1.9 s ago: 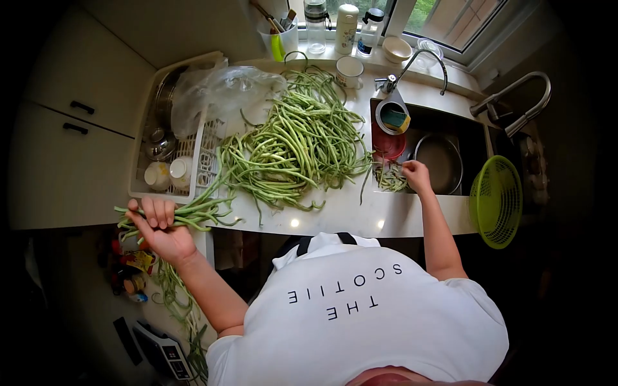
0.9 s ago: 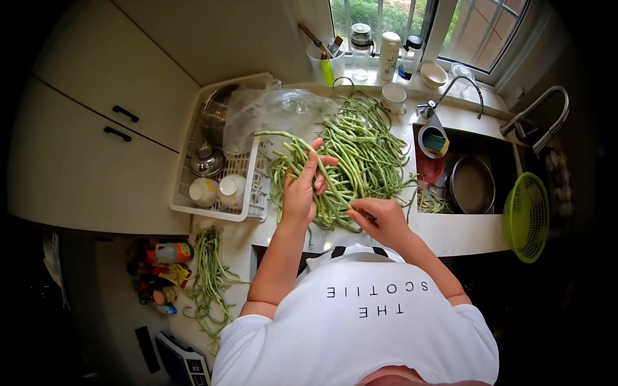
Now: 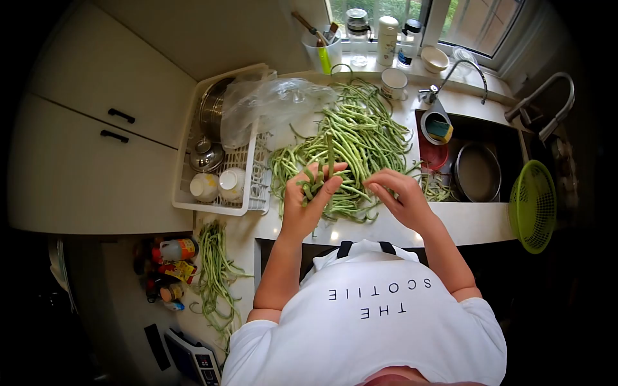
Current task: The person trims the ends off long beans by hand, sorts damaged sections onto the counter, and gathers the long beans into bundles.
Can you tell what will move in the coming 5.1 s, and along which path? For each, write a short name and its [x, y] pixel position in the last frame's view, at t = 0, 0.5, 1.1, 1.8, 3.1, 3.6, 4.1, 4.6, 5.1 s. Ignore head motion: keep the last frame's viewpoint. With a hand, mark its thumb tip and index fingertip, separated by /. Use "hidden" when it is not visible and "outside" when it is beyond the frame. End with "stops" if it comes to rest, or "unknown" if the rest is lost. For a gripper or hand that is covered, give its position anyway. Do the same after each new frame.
bundle of long green beans: [321, 185] [299, 185] [232, 195] [227, 199] [236, 205] [269, 203] [313, 191] [309, 189] [307, 189]
single long green bean: [330, 159] [309, 173] [301, 179] [297, 179] [289, 190] hidden hidden hidden hidden
left hand: [338, 177]/[341, 166] [287, 161]/[297, 148] [190, 175]/[193, 156] [183, 193]/[182, 180] [194, 188]/[203, 176] [253, 177]/[263, 169] [318, 170]/[318, 154] [316, 171]/[319, 155] [309, 172]/[320, 165]
right hand: [374, 188]/[370, 184] [366, 201]/[354, 199] [405, 191]/[397, 187] [415, 179]/[409, 175] [412, 186]/[411, 189] [396, 149]/[391, 152] [356, 222]/[359, 216] [358, 233]/[358, 229] [359, 234]/[360, 228]

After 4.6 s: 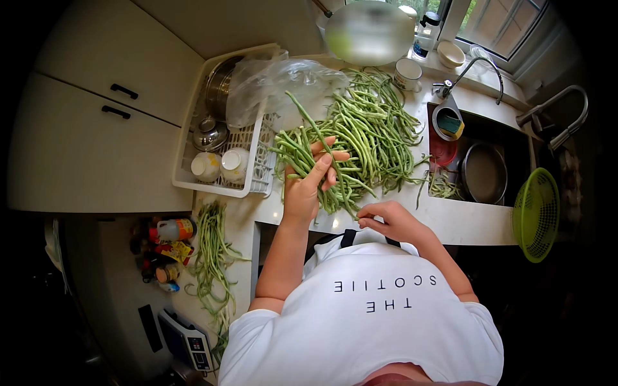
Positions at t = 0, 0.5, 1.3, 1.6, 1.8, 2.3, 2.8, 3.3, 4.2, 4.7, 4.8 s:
bundle of long green beans: [317, 174] [315, 173] [339, 176] [335, 174] [331, 173] [345, 176] [334, 175] [263, 165] [257, 169] stops
single long green bean: [324, 145] [324, 144] [368, 162] [363, 151] [355, 147] [375, 152] [351, 172] [298, 158] hidden hidden hidden
left hand: [325, 155]/[329, 139] [318, 155]/[330, 149] [355, 171]/[364, 176] [349, 168]/[359, 174] [341, 167]/[353, 172] [360, 172]/[370, 177] [345, 161]/[357, 159] [219, 149]/[228, 146] [204, 157]/[208, 156] stops
right hand: [363, 223]/[364, 219] [364, 224]/[365, 219] [368, 170]/[361, 164] [411, 152]/[416, 133] [453, 171]/[459, 156] [413, 155]/[406, 134] [356, 184]/[353, 189] [385, 179]/[377, 178] [412, 166]/[410, 163] [456, 167]/[459, 165] [452, 167]/[454, 165]

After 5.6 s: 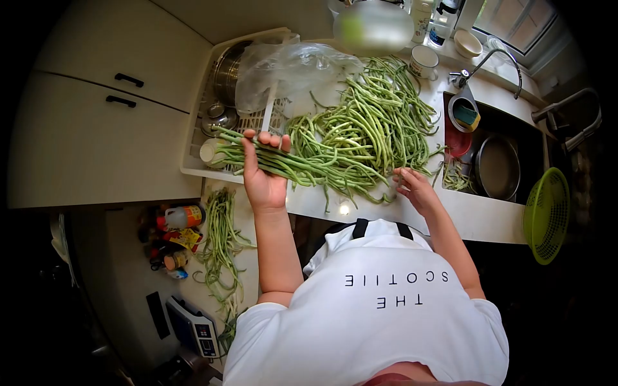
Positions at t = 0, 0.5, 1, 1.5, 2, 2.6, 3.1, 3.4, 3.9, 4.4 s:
bundle of long green beans: [280, 164] [336, 169] [340, 172] [314, 159] [285, 160] [256, 160] [255, 162] [268, 155] [252, 160] [221, 179]
single pale long bean: hidden [366, 165] [359, 162] [327, 159] [328, 150] [323, 148] [284, 142] hidden hidden hidden
left hand: [243, 140]/[252, 133] [348, 147]/[354, 137] [354, 157]/[358, 156] [302, 132]/[307, 118] [262, 128]/[267, 117] [211, 136]/[215, 127] [213, 139]/[218, 132] [246, 124]/[248, 116] [226, 135]/[230, 121] [175, 169]/[188, 155]
right hand: [404, 169]/[397, 169] [370, 195]/[368, 189] [376, 196]/[374, 190] [383, 208]/[382, 208] [403, 200]/[399, 201] [431, 175]/[427, 169] [479, 157]/[475, 156] [474, 160]/[474, 154] [385, 186]/[388, 183] [418, 167]/[416, 174]

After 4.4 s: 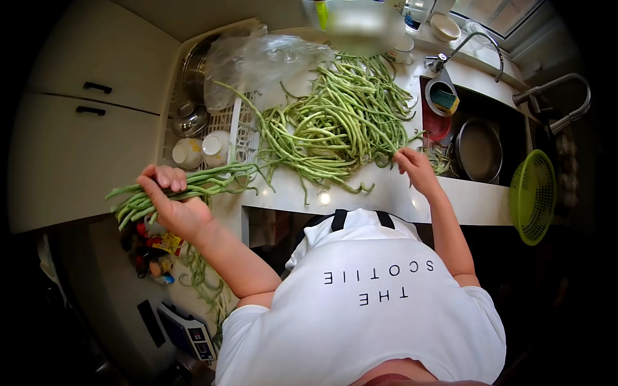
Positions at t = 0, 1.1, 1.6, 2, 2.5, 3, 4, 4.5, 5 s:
bundle of long green beans: [188, 185] [272, 164] [298, 149] [282, 152] [294, 144] [319, 152] [333, 153] [324, 154] [268, 157]
long bean with brown damaged tip: hidden hidden [312, 147] [299, 147] [326, 153] [349, 148] [363, 150] [337, 144] [309, 138]
left hand: [141, 180]/[153, 164] [261, 136]/[275, 132] [296, 122]/[287, 106] [269, 121]/[233, 106] [306, 132]/[254, 92] [344, 147]/[353, 144] [356, 165]/[354, 159] [345, 157]/[349, 151] [241, 120]/[255, 119]
right hand: [396, 155]/[394, 162] [380, 134]/[380, 131] [348, 207]/[346, 197] [370, 197]/[369, 188] [362, 170]/[355, 149] [351, 162]/[341, 160] [375, 143]/[374, 138] [449, 132]/[454, 119] [372, 153]/[356, 161]

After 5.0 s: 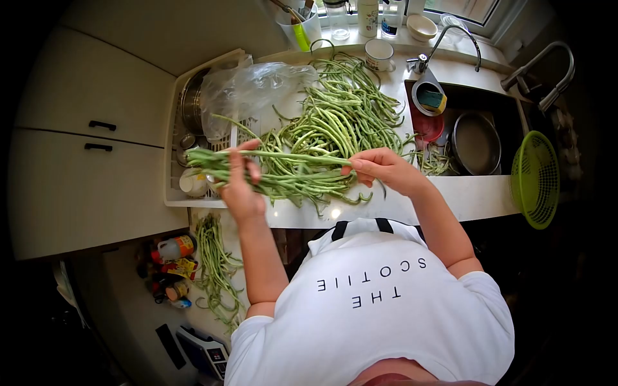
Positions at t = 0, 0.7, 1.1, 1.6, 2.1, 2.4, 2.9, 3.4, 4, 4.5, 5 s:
bundle of long green beans: [261, 179] [227, 187] [228, 187] [229, 187] [226, 186] [226, 184] [238, 180] [232, 183] [224, 186] [216, 191] [255, 180]
long bean with brown damaged tip: [295, 157] [288, 159] [287, 165] [281, 170] [280, 169] [277, 167] [275, 168] [279, 169] [269, 176] [240, 174] hidden
left hand: [232, 148]/[245, 146] [189, 167]/[203, 153] unknown
right hand: [354, 163]/[343, 173] [385, 163]/[362, 157] [379, 176]/[360, 169] [371, 195]/[360, 183] [371, 197]/[361, 182] [366, 194]/[355, 176] [339, 193]/[325, 176] [336, 173]/[319, 189] [345, 202]/[335, 208] [384, 141]/[375, 142] [397, 131]/[385, 133]

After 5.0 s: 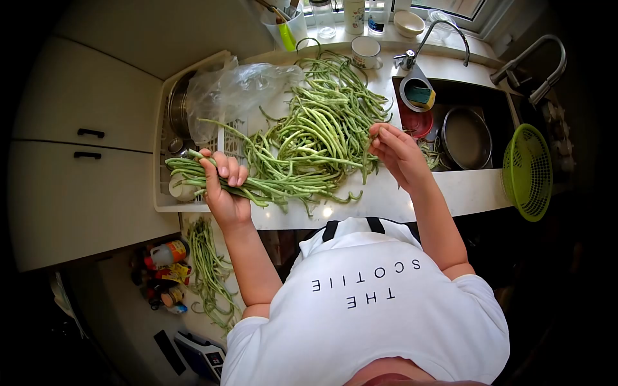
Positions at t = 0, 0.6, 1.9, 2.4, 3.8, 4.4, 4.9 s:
bundle of long green beans: [241, 183] [246, 181] [291, 187] [329, 180] [541, 264] [498, 193] [402, 205]
left hand: [202, 162]/[209, 153] [194, 158]/[199, 149] [299, 173]/[296, 158] [337, 211]/[328, 188] [325, 201]/[330, 196] [302, 221]/[302, 200] [223, 262]/[221, 255]
right hand: [384, 129]/[372, 130] [366, 160]/[360, 151] [300, 209]/[286, 168] [316, 150]/[319, 168] [578, 285]/[564, 281] [524, 162]/[515, 179] [418, 163]/[421, 185]

